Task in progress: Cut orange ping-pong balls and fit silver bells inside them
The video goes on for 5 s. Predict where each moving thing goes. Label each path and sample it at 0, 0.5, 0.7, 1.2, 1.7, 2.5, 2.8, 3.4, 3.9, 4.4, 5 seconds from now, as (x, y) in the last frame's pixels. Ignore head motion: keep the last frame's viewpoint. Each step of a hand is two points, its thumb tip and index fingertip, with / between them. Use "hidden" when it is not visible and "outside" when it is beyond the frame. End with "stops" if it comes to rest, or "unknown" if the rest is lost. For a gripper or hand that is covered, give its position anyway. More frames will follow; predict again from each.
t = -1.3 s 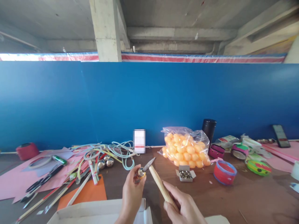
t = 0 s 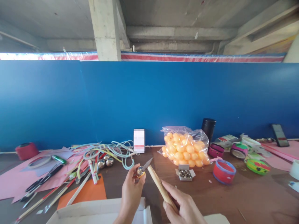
small wooden-handled hammer: (157, 182) (160, 179) (160, 179) (158, 180) (158, 181) (161, 177) (160, 179) (158, 181) stops
right hand: (167, 202)/(160, 180) (168, 198)/(163, 178) (168, 198)/(163, 178) (168, 200)/(162, 180) (167, 201)/(161, 180) (167, 196)/(165, 176) (167, 197)/(163, 178) (168, 202)/(161, 180) stops

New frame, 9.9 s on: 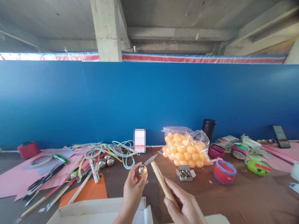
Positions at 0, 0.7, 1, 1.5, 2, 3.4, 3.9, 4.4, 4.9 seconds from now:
small wooden-handled hammer: (160, 179) (157, 182) (159, 180) (158, 181) (157, 182) (161, 185) (161, 188) (161, 191) (160, 194)
right hand: (168, 198)/(163, 178) (168, 203)/(161, 181) (168, 201)/(163, 180) (168, 201)/(162, 180) (168, 201)/(161, 181) (169, 200)/(160, 186) (168, 203)/(160, 190) (167, 205)/(160, 195) (168, 201)/(163, 197)

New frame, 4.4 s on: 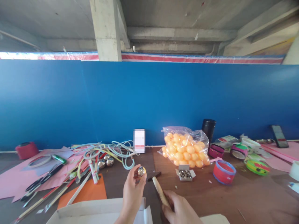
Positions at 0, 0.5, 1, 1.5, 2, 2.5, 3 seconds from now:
orange ping-pong ball with silver studs: (142, 172) (142, 172) (143, 172) (143, 173) (144, 173) (145, 173) (153, 178)
small silver thumbtack: hidden hidden hidden hidden (184, 173) (180, 172) (169, 179)
left hand: (145, 173)/(140, 167) (145, 173)/(140, 167) (146, 174)/(141, 167) (146, 174)/(142, 167) (147, 174)/(143, 168) (148, 175)/(143, 167) (156, 181)/(153, 170)
right hand: (166, 205)/(160, 195) (168, 202)/(162, 198) (184, 176)/(180, 172) (187, 175)/(185, 173) (187, 173)/(186, 176) (182, 170)/(181, 173) (171, 177)/(170, 181)

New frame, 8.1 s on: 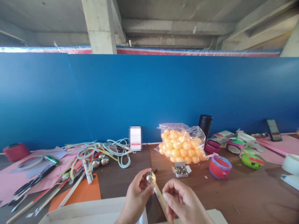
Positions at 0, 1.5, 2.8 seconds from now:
small silver thumbtack: (164, 194) (165, 186) (166, 186)
right hand: (162, 191)/(166, 196) (165, 185)/(165, 188) (168, 184)/(167, 184)

